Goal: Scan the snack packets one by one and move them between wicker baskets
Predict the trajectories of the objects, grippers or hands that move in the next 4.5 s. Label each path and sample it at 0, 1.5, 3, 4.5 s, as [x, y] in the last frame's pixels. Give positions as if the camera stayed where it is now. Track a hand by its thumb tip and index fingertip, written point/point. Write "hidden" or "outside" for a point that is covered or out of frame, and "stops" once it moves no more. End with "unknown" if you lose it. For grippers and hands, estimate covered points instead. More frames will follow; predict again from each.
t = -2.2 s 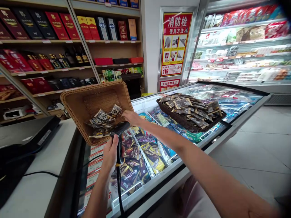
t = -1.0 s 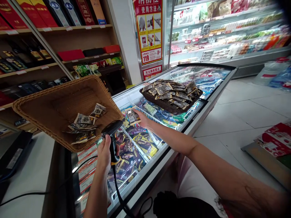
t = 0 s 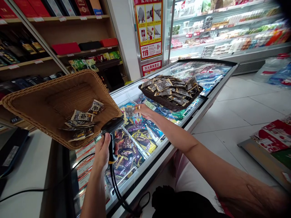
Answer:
black corded barcode scanner: [111, 130] [116, 132] [101, 130] [117, 130]
small black and gold snack packet: [132, 112] [150, 74] hidden hidden
small black and gold snack packet: [96, 107] [96, 107] [127, 112] [150, 74]
left hand: [109, 132]/[115, 138] [117, 135]/[116, 147] [97, 132]/[107, 136] [118, 134]/[121, 140]
right hand: [131, 112]/[134, 108] [152, 71]/[154, 71] [126, 113]/[130, 110] [154, 72]/[156, 68]

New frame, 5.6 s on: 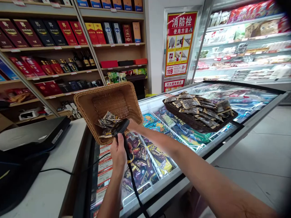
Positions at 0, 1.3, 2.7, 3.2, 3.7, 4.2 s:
black corded barcode scanner: [120, 131] [147, 136] [145, 135] [123, 131] [126, 130] [140, 134]
small black and gold snack packet: hidden [158, 117] [204, 112] [205, 114] stops
small black and gold snack packet: hidden hidden hidden hidden [129, 116] [154, 120]
left hand: [121, 132]/[126, 139] [147, 141]/[146, 148] [147, 138]/[144, 146] [124, 132]/[129, 139] [127, 132]/[131, 139] [140, 135]/[140, 143]
right hand: [122, 123]/[123, 123] [158, 115]/[158, 114] [213, 106]/[215, 101] [127, 125]/[124, 124] [130, 113]/[133, 115] [154, 115]/[158, 119]

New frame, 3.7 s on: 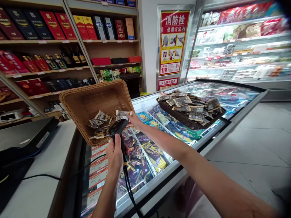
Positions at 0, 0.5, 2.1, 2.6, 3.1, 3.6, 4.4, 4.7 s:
black corded barcode scanner: [118, 131] [133, 134] [138, 133] [136, 133] [123, 132] [122, 132] [143, 137] [144, 137]
small black and gold snack packet: [122, 116] [147, 119] [180, 96] [200, 100] hidden hidden hidden hidden
left hand: [118, 133]/[123, 140] [132, 135]/[134, 143] [139, 136]/[137, 146] [137, 135]/[135, 145] [124, 136]/[128, 141] [122, 135]/[127, 140] [143, 140]/[141, 148] [144, 142]/[142, 149]
right hand: [123, 113]/[126, 115] [147, 114]/[152, 118] [179, 96]/[182, 96] [196, 100]/[198, 98] unknown

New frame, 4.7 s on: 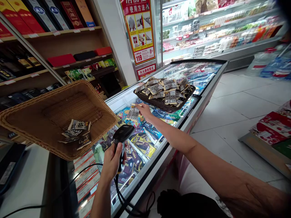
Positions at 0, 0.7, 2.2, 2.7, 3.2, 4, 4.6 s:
black corded barcode scanner: [122, 137] [120, 137] [87, 143] [86, 142] [118, 136] [118, 136] [123, 136]
left hand: [121, 142]/[124, 149] [120, 142]/[122, 149] [87, 147]/[100, 149] [85, 146]/[99, 147] [117, 140]/[121, 147] [117, 140]/[121, 147] [121, 142]/[125, 147]

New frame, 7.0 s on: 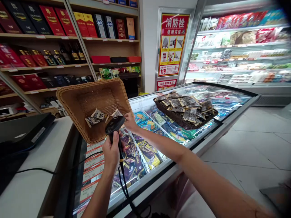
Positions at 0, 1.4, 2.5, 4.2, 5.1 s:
black corded barcode scanner: [115, 128] [141, 136] [140, 134] [108, 129] [124, 129]
small black and gold snack packet: [116, 114] [152, 116] [198, 101] hidden hidden
small black and gold snack packet: hidden hidden hidden [121, 112] [149, 115]
left hand: [117, 131]/[119, 137] [142, 141]/[139, 148] [141, 140]/[137, 148] [110, 129]/[114, 136] [127, 131]/[126, 139]
right hand: [122, 120]/[126, 115] [149, 111]/[150, 114] [193, 99]/[192, 102] [118, 115]/[120, 113] [145, 118]/[147, 118]

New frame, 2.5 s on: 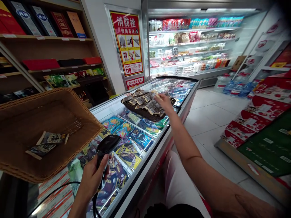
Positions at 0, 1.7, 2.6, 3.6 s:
black corded barcode scanner: [107, 148] [58, 159] [85, 150] [107, 147]
small black and gold snack packet: hidden [83, 128] [117, 122] hidden
left hand: [108, 154]/[107, 164] [58, 160]/[74, 162] [87, 152]/[92, 159] [108, 153]/[112, 160]
right hand: [152, 97]/[153, 99] [80, 133]/[82, 129] [114, 127]/[116, 125] unknown

